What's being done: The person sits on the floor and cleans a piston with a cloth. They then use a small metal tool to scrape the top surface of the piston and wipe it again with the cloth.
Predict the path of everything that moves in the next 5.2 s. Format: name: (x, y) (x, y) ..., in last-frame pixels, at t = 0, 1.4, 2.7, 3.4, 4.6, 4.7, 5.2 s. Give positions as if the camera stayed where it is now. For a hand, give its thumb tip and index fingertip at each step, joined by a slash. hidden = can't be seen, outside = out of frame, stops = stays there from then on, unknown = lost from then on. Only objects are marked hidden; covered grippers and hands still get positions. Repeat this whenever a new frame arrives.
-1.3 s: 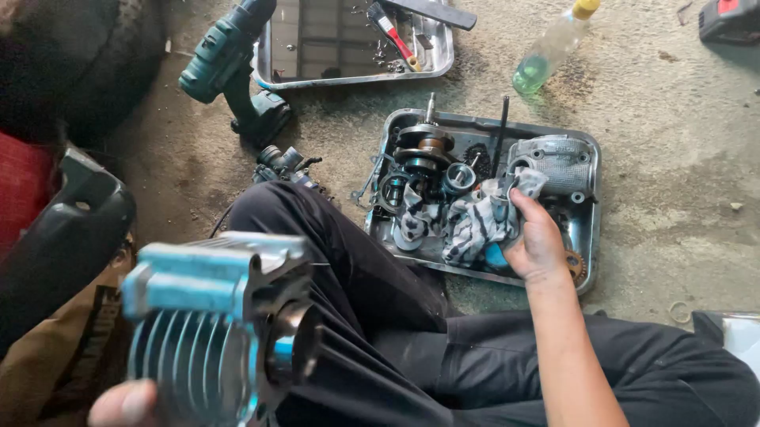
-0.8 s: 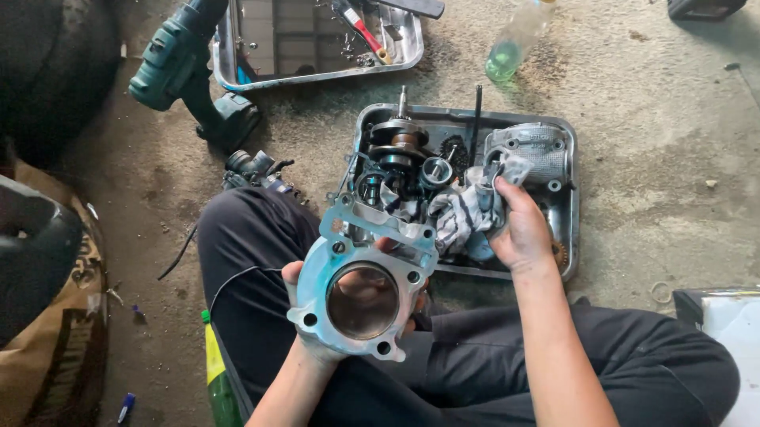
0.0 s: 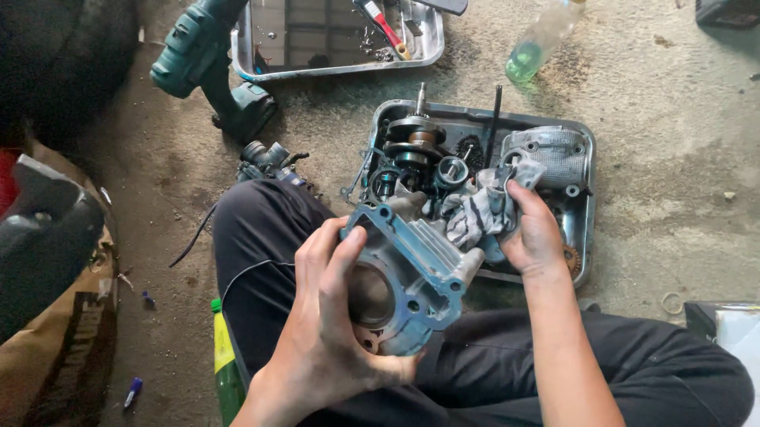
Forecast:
finned metal engine cylinder block: (398, 282) (186, 253) (202, 243) stops
grey and black patterned cloth: (475, 213) (494, 220) (490, 214) (498, 214) (484, 224) (485, 222) (501, 198)
grey metal chain tensioner: (514, 173) (552, 184) (543, 183) (547, 184) (492, 177) (489, 176) (495, 199)
left hand: (420, 353)/(353, 232) (220, 265)/(143, 229) (525, 409)/(490, 370) (644, 408)/(656, 396) (485, 189)/(492, 179) (482, 188)/(489, 189) (502, 220)/(500, 212)
right hand: (512, 181)/(495, 172) (547, 188)/(530, 176) (542, 186)/(530, 176) (546, 185)/(535, 174) (500, 185)/(494, 175) (499, 190)/(496, 182) (505, 197)/(501, 181)

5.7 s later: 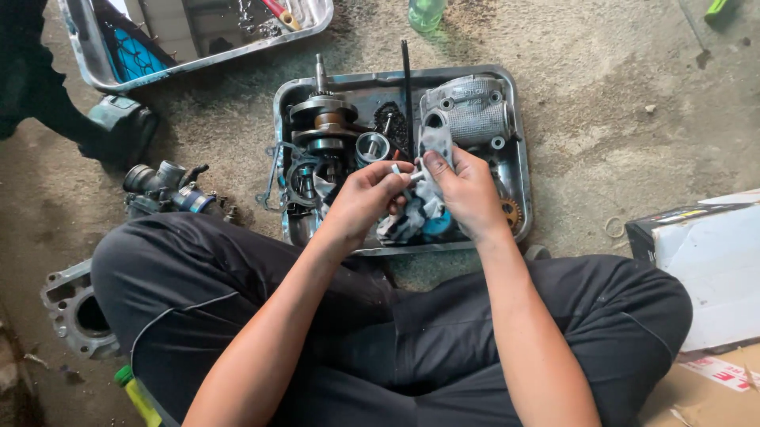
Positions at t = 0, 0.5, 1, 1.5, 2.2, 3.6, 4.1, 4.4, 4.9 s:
grey and black patterned cloth: (418, 204) (418, 199) (369, 198) (359, 196) (435, 206) (401, 183) (396, 221) (404, 224) (395, 214)
piston with dark crown: (372, 148) (372, 148) (372, 148) (372, 148) hidden (386, 187) (410, 165) (426, 166) (411, 179)
grey metal chain tensioner: (418, 172) (418, 173) (468, 196) hidden hidden (499, 180) stops
left hand: (404, 179)/(414, 171) (419, 192)/(411, 193) (469, 208)/(460, 174) (506, 192)/(508, 184) (377, 158)/(395, 125) (369, 161)/(392, 164) (356, 151)/(396, 157) (387, 177)/(407, 165) (349, 156)/(361, 148)
right hand: (430, 155)/(419, 157) (422, 169)/(423, 167) (357, 225)/(355, 205) (359, 225)/(353, 209) (435, 182)/(434, 194) (388, 170)/(388, 155) (426, 147)/(413, 135) (452, 131)/(420, 140) (428, 145)/(398, 160)

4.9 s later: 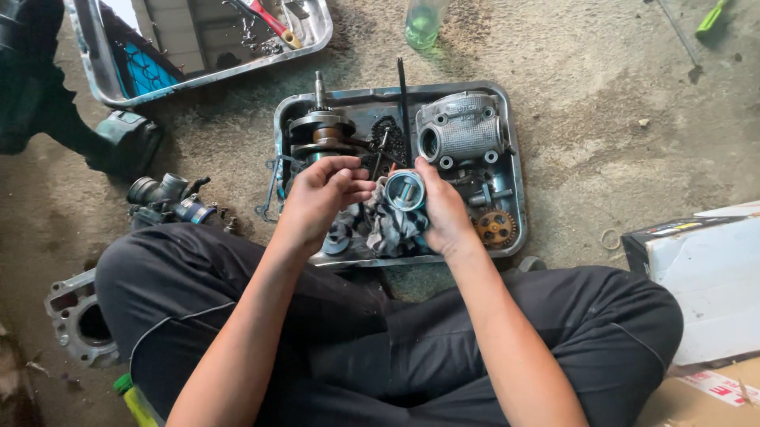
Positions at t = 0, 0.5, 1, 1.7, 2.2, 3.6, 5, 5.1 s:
grey and black patterned cloth: (389, 225) (352, 221) (351, 251) (356, 238) (389, 224) (369, 198) (395, 223) (396, 222)
piston with dark crown: (405, 191) (356, 216) (352, 215) (347, 214) (386, 174) (349, 182) (358, 191) (357, 189)
left hand: (345, 169)/(357, 161) (441, 185)/(438, 182) (440, 189)/(439, 186) (366, 179)/(365, 151) (393, 191)/(380, 156) (335, 172)/(354, 175) (340, 167)/(367, 173) (338, 167)/(364, 171)
right hand: (422, 159)/(393, 172) (377, 190)/(375, 200) (351, 208)/(353, 197) (357, 189)/(345, 209) (410, 159)/(395, 164) (356, 196)/(363, 193) (403, 184)/(405, 173) (403, 187)/(405, 178)

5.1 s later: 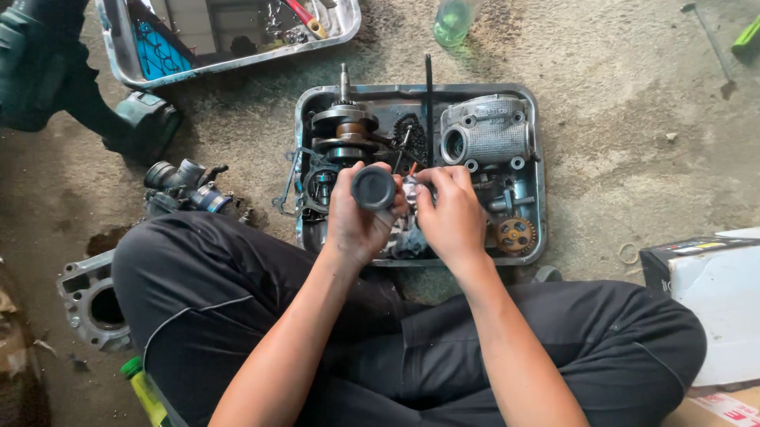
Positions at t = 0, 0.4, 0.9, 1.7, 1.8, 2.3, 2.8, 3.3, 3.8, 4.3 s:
grey and black patterned cloth: (410, 223) (415, 215) (415, 215) (415, 215) (415, 215) (415, 215) (415, 215) (415, 215) (415, 215) (420, 236)
piston with dark crown: (373, 187) (371, 189) (383, 179) (395, 220) (395, 220) (397, 216) (393, 211) (379, 190) (370, 184) (397, 196)
small flat scraper blade: hidden hidden hidden hidden hidden hidden hidden (362, 58) (444, 203) (448, 235)
left hand: (355, 164)/(383, 170) (356, 162)/(385, 167) (359, 159)/(387, 161) (367, 198)/(395, 202) (369, 198)/(396, 204) (370, 192)/(395, 196) (366, 188)/(393, 191) (351, 168)/(383, 168) (344, 160)/(380, 168) (379, 167)/(407, 185)
right hand: (420, 188)/(424, 179) (418, 171)/(419, 166) unknown

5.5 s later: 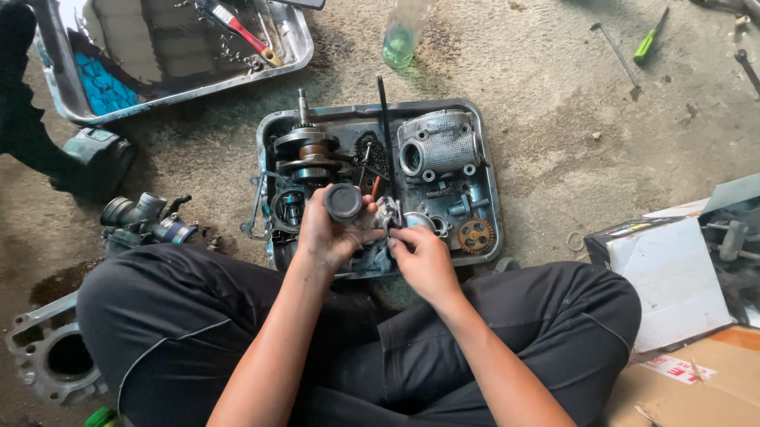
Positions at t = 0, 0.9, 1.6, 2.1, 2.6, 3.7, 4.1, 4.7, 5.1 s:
grey and black patterned cloth: (382, 235) (388, 232) (384, 206) stops
piston with dark crown: (343, 202) (346, 201) (345, 200) (369, 222) (375, 225) (376, 227) stops
small flat scraper blade: (389, 234) hidden (418, 220) (414, 217) (399, 221) (399, 222) (396, 227) (399, 220) (395, 232)
left hand: (330, 183)/(357, 189) (331, 183)/(360, 191) (325, 178)/(357, 190) (355, 198)/(386, 206) (359, 201)/(387, 212) (358, 205)/(379, 212) stops
right hand: (390, 244)/(390, 233) (401, 236)/(398, 226) (423, 231)/(421, 211) (428, 223)/(426, 207) (409, 229)/(405, 218) (400, 227)/(400, 225) stops

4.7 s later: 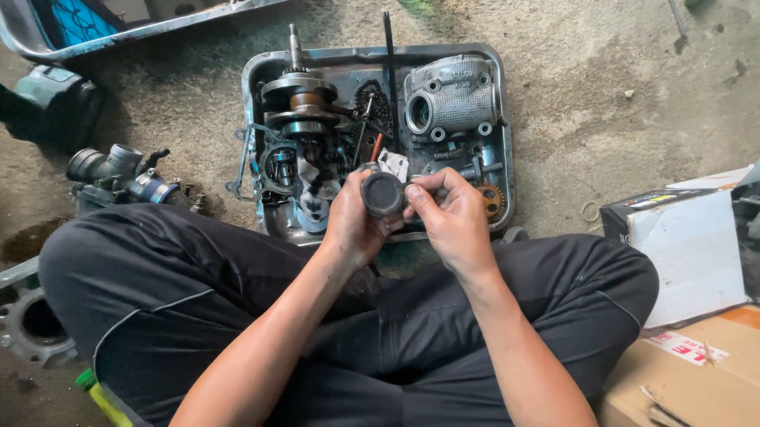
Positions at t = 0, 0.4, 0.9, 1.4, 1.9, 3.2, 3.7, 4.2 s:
piston with dark crown: (382, 193) (378, 198) (378, 204) (379, 205) (383, 216) (385, 264) (390, 270) (389, 274)
small flat scraper blade: (407, 185) (402, 199) (402, 205) (404, 205) (410, 212) (411, 255) (415, 259) (412, 265)
left hand: (365, 171)/(385, 182) (362, 171)/(381, 179) (361, 176)/(381, 184) (362, 179)/(386, 190) (364, 187)/(392, 198) (364, 231)/(395, 242) (370, 238)/(398, 252) (369, 244)/(396, 256)
right hand: (407, 194)/(408, 192) (405, 197)/(408, 196) (408, 205)/(411, 205) (407, 209)/(409, 208) (410, 223)/(413, 223) (418, 264)/(423, 259) (418, 268)/(426, 265) (416, 272)/(422, 270)

